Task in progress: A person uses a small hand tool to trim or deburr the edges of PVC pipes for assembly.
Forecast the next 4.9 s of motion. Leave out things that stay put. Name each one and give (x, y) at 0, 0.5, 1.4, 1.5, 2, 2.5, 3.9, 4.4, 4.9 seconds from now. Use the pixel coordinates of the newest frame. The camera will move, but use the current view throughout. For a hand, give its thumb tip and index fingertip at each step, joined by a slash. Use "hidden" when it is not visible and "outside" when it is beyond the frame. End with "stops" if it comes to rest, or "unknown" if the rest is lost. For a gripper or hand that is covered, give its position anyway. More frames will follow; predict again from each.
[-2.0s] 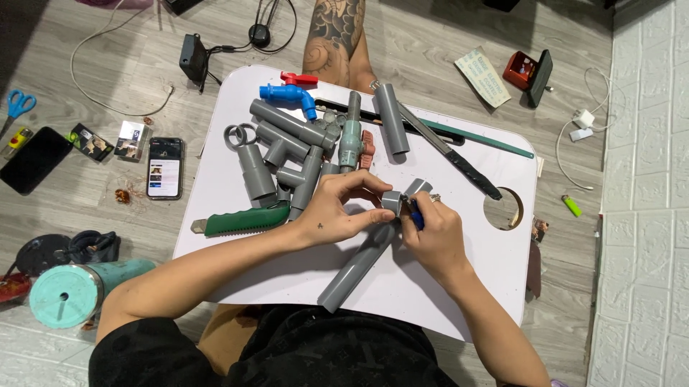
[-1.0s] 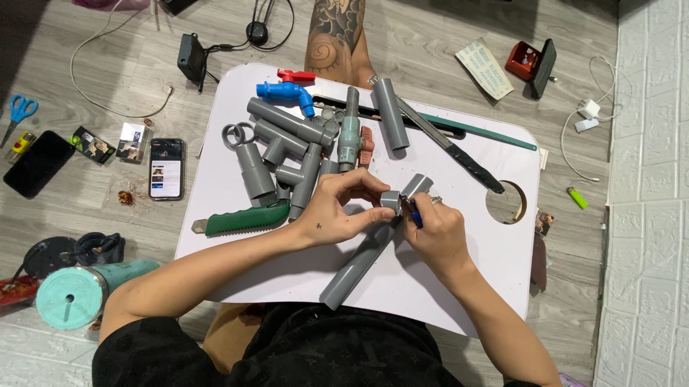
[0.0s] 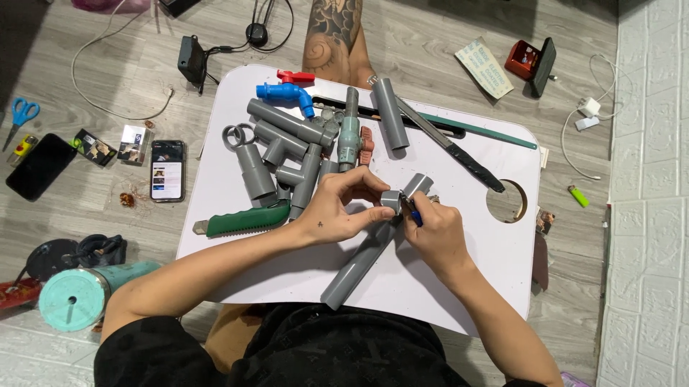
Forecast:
left hand: (393, 213)/(389, 189) (392, 208)/(389, 185) (390, 206)/(388, 183) (391, 205)/(389, 182) (393, 210)/(388, 179) (391, 206)/(383, 177) (391, 203)/(388, 172) stops
right hand: (402, 201)/(411, 211) (401, 200)/(412, 205) (401, 199)/(410, 206) (400, 200)/(410, 206) (398, 202)/(409, 204) (405, 210)/(402, 190) stops

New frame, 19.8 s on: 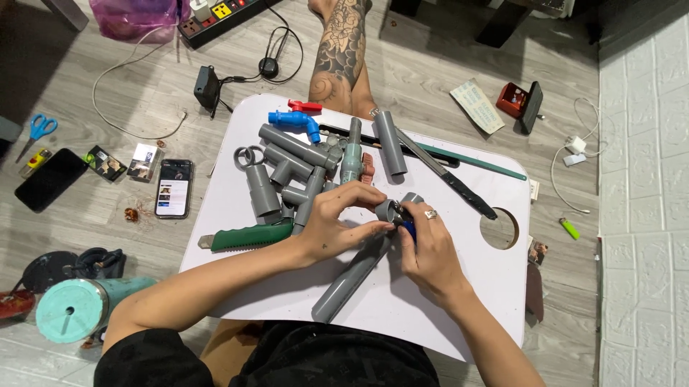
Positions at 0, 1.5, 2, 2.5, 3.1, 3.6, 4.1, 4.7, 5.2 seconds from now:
right hand: (403, 226)/(400, 204) (395, 226)/(404, 219) (395, 225)/(404, 218) (394, 225)/(403, 216) (393, 226)/(406, 220) stops

